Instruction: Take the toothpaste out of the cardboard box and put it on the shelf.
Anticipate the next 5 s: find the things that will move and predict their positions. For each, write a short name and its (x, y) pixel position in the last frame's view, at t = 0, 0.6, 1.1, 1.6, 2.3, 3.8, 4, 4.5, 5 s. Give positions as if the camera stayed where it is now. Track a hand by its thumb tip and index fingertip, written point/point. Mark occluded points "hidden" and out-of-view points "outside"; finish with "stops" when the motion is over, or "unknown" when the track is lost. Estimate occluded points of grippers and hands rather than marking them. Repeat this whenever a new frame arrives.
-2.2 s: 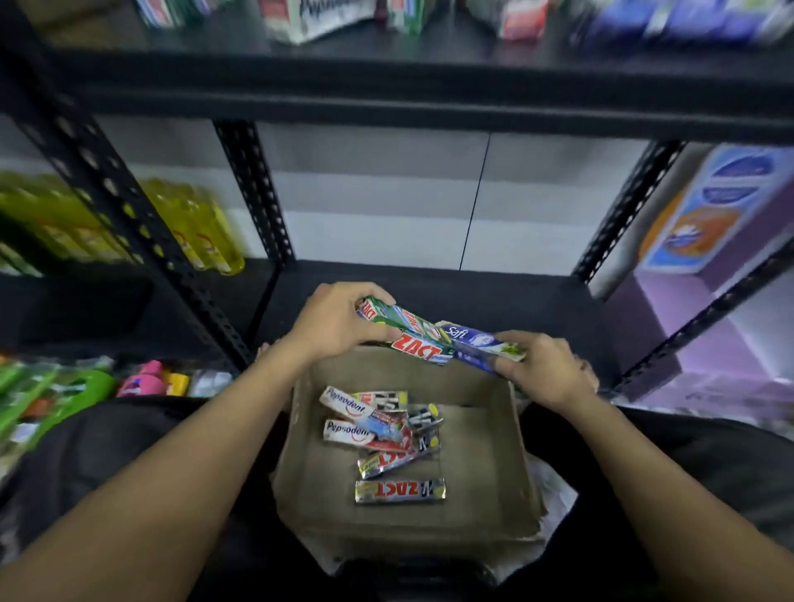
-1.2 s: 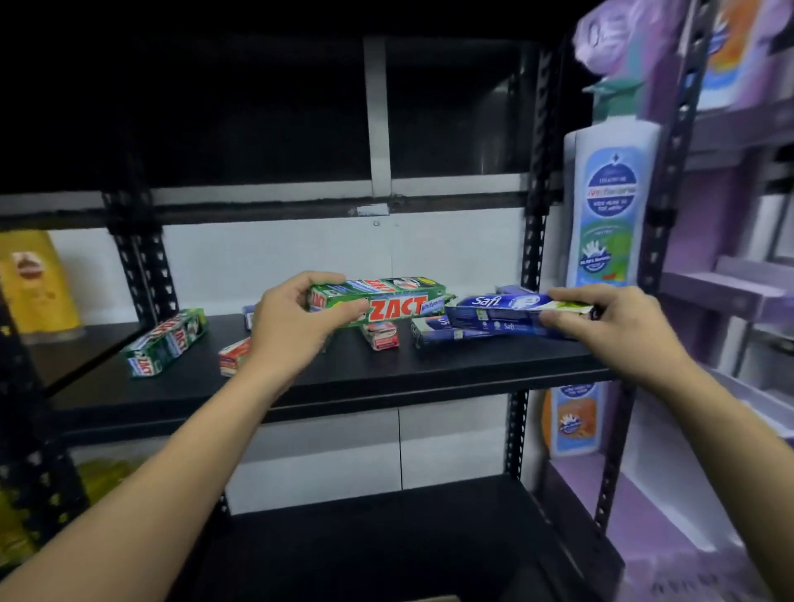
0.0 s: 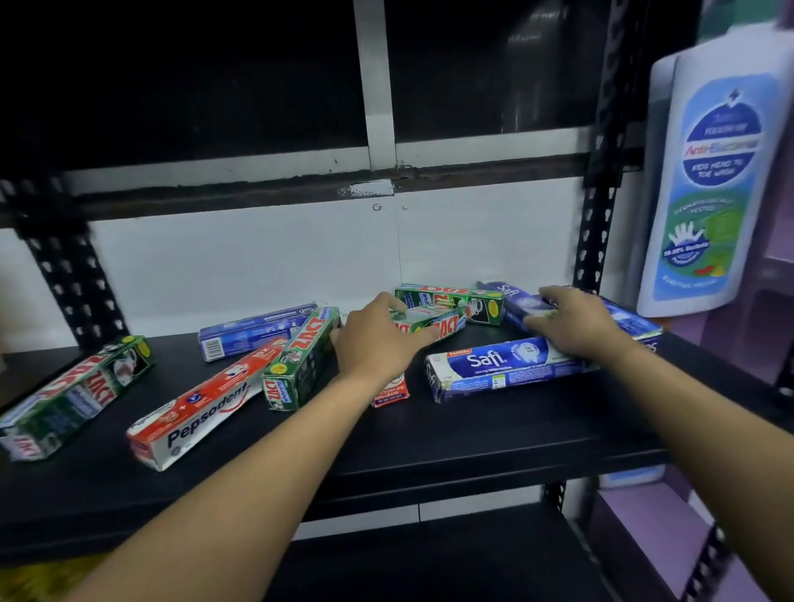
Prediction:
green Zact toothpaste box: (429, 323) (432, 331) (442, 344) stops
blue Safi toothpaste box: (519, 305) (526, 310) (532, 313) stops
left hand: (441, 323)/(407, 313) (410, 341)/(407, 309) (430, 358)/(413, 333) (428, 353)/(431, 344) (333, 574)/(325, 538) outside outside outside outside
right hand: (527, 320)/(543, 294) (552, 344)/(552, 352) (547, 345)/(548, 347) (534, 358)/(533, 345) (390, 552)/(394, 510) outside outside outside outside

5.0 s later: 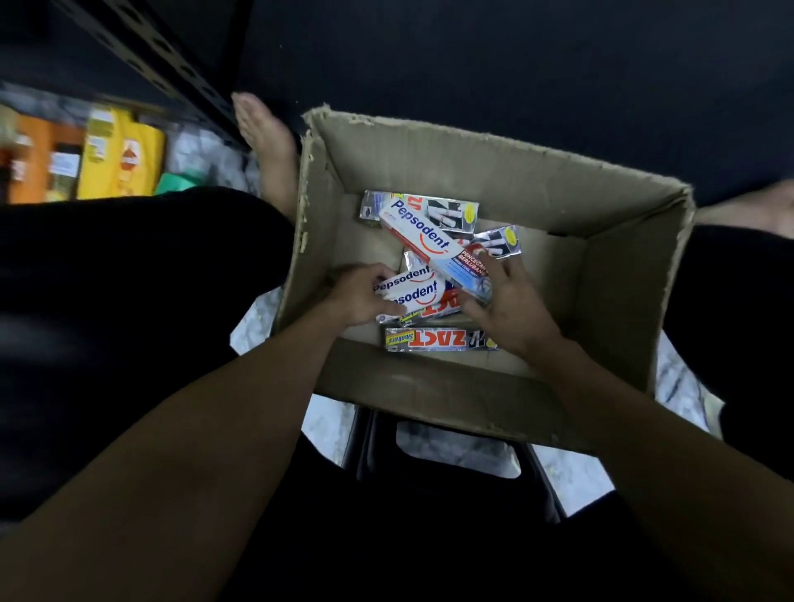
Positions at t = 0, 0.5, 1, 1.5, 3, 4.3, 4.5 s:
white, blue and red Pepsodent box: (437, 249) (475, 255) hidden hidden hidden hidden hidden
left hand: (400, 315)/(393, 287) (409, 276)/(411, 254) unknown
right hand: (459, 296)/(481, 254) (498, 272)/(496, 244) unknown

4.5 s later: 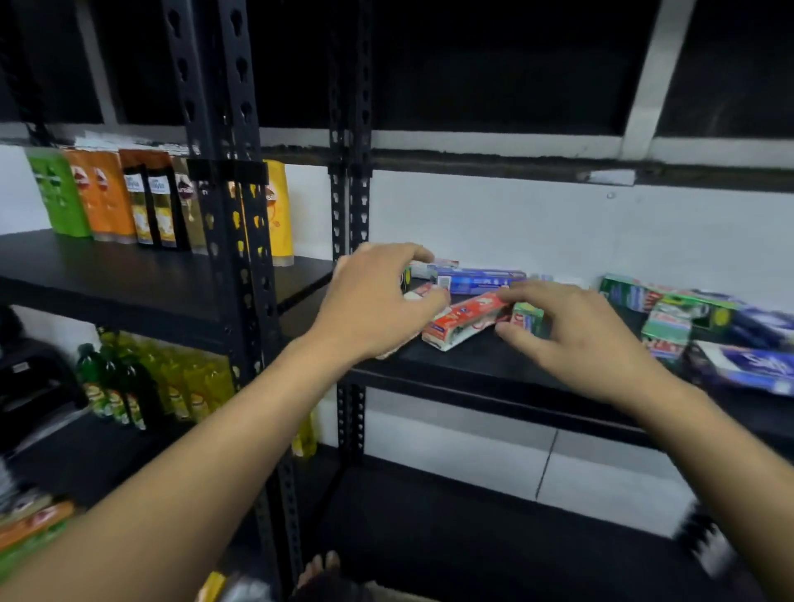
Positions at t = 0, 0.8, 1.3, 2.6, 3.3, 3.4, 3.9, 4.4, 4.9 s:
black Zact Smokers box: outside outside outside outside (497, 568) (517, 542) (712, 318) (682, 288) (713, 311)
left hand: (449, 285)/(437, 256) outside outside outside (472, 571)/(468, 532) (490, 554)/(484, 499) (689, 333)/(655, 275) (690, 278)/(644, 259) (703, 298)/(672, 282)
right hand: (501, 329)/(498, 300) outside outside outside outside/(634, 588) outside/(673, 560) outside outside outside

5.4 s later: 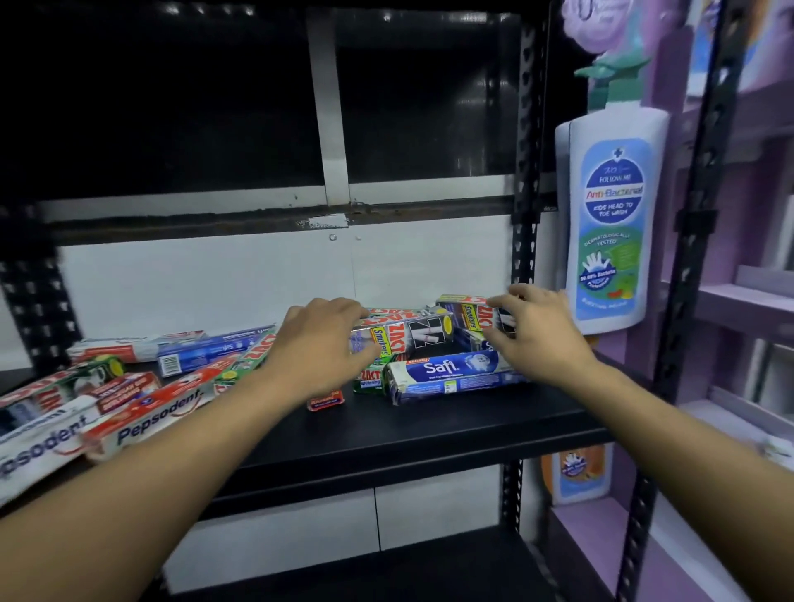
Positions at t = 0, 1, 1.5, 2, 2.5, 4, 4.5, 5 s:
black Zact Smokers box: (399, 335) (382, 343) stops
black Zact Smokers box: outside outside outside outside outside outside (338, 411) (417, 314)
black Zact Smokers box: outside outside outside outside outside outside (119, 442) (283, 418)
left hand: (382, 339)/(369, 307) outside outside outside outside outside outside/(37, 416) (214, 448)/(221, 413)
right hand: (486, 328)/(490, 302) outside outside outside outside outside (382, 352)/(375, 333) (464, 267)/(462, 254)

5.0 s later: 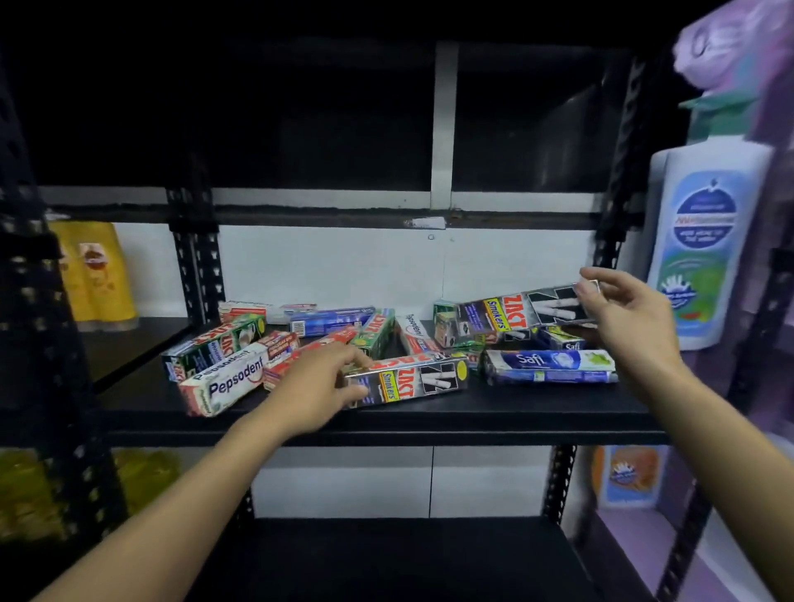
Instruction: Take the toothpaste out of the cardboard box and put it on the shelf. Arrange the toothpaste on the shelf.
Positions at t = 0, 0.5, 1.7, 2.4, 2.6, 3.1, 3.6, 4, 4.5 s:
white and red Pepsodent box: (236, 375) (236, 375) (236, 375) (235, 364) (224, 368) (214, 369) (202, 371) (215, 362) (223, 352)
black Zact Smokers box: (524, 312) (444, 278) (430, 311) stops
black Zact Smokers box: (406, 380) (405, 378) (405, 378) (423, 368) (425, 373) (403, 366) stops
green Zact Whitening box: (213, 346) (213, 346) (213, 346) (213, 346) (213, 346) (213, 346) (203, 347) (253, 302) (308, 341)
red Pepsodent box: (308, 353) (323, 347) (320, 348) (298, 355) stops
left hand: (369, 392)/(373, 367) (327, 343)/(322, 337) (307, 350)/(311, 332) (214, 363)/(220, 362) (200, 361)/(203, 364) (212, 391)/(195, 365) (190, 399)/(180, 369) (200, 387)/(188, 364) (201, 367)/(179, 347)
right hand: (580, 280)/(578, 269) (465, 250)/(465, 247) (385, 320)/(389, 318) (347, 361)/(371, 361) (352, 365)/(376, 346) (257, 338)/(259, 324) (222, 347)/(205, 337) (275, 309)/(261, 290) (320, 341)/(303, 328)

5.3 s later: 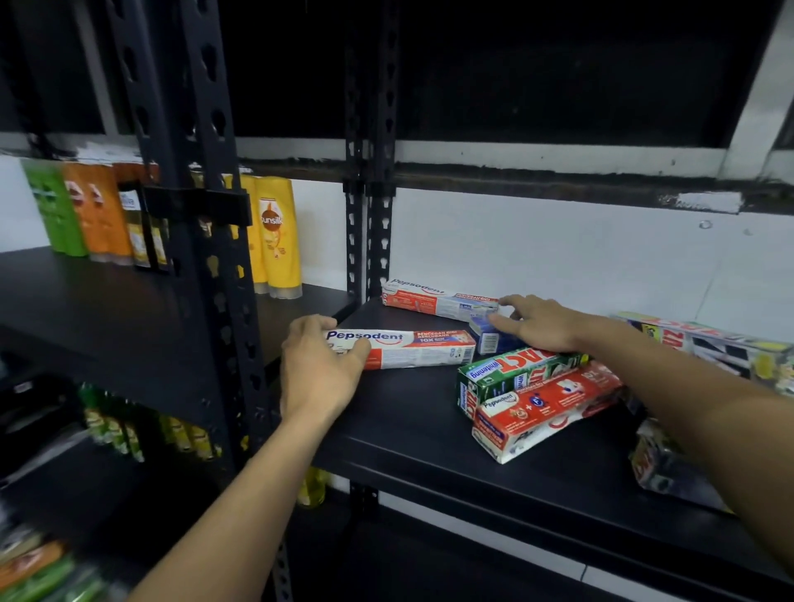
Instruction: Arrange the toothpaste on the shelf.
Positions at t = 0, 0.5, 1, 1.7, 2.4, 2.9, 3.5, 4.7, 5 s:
white and red Pepsodent box: (399, 348) (401, 348) (426, 339) (427, 339) (428, 339) (428, 339) (420, 329) stops
white, blue and red Pepsodent box: (439, 300) (439, 300) (442, 303) (424, 309) (425, 308) (421, 307) (423, 300) stops
blue toothpaste box with barcode: (499, 335) (522, 356) (479, 334) stops
left hand: (360, 338)/(334, 324) (366, 338)/(334, 322) (367, 318)/(367, 310) (357, 310)/(361, 306) (357, 311)/(360, 309) (357, 310)/(359, 308) (361, 314)/(350, 308) (358, 306)/(360, 305) (356, 307)/(360, 304)
right hand: (488, 313)/(498, 299) (506, 334)/(506, 349) (480, 319)/(488, 291) (465, 319)/(466, 306) (466, 317)/(469, 303) (470, 317)/(477, 302) (463, 350)/(491, 338) (476, 334)/(487, 329) (477, 333)/(485, 327)

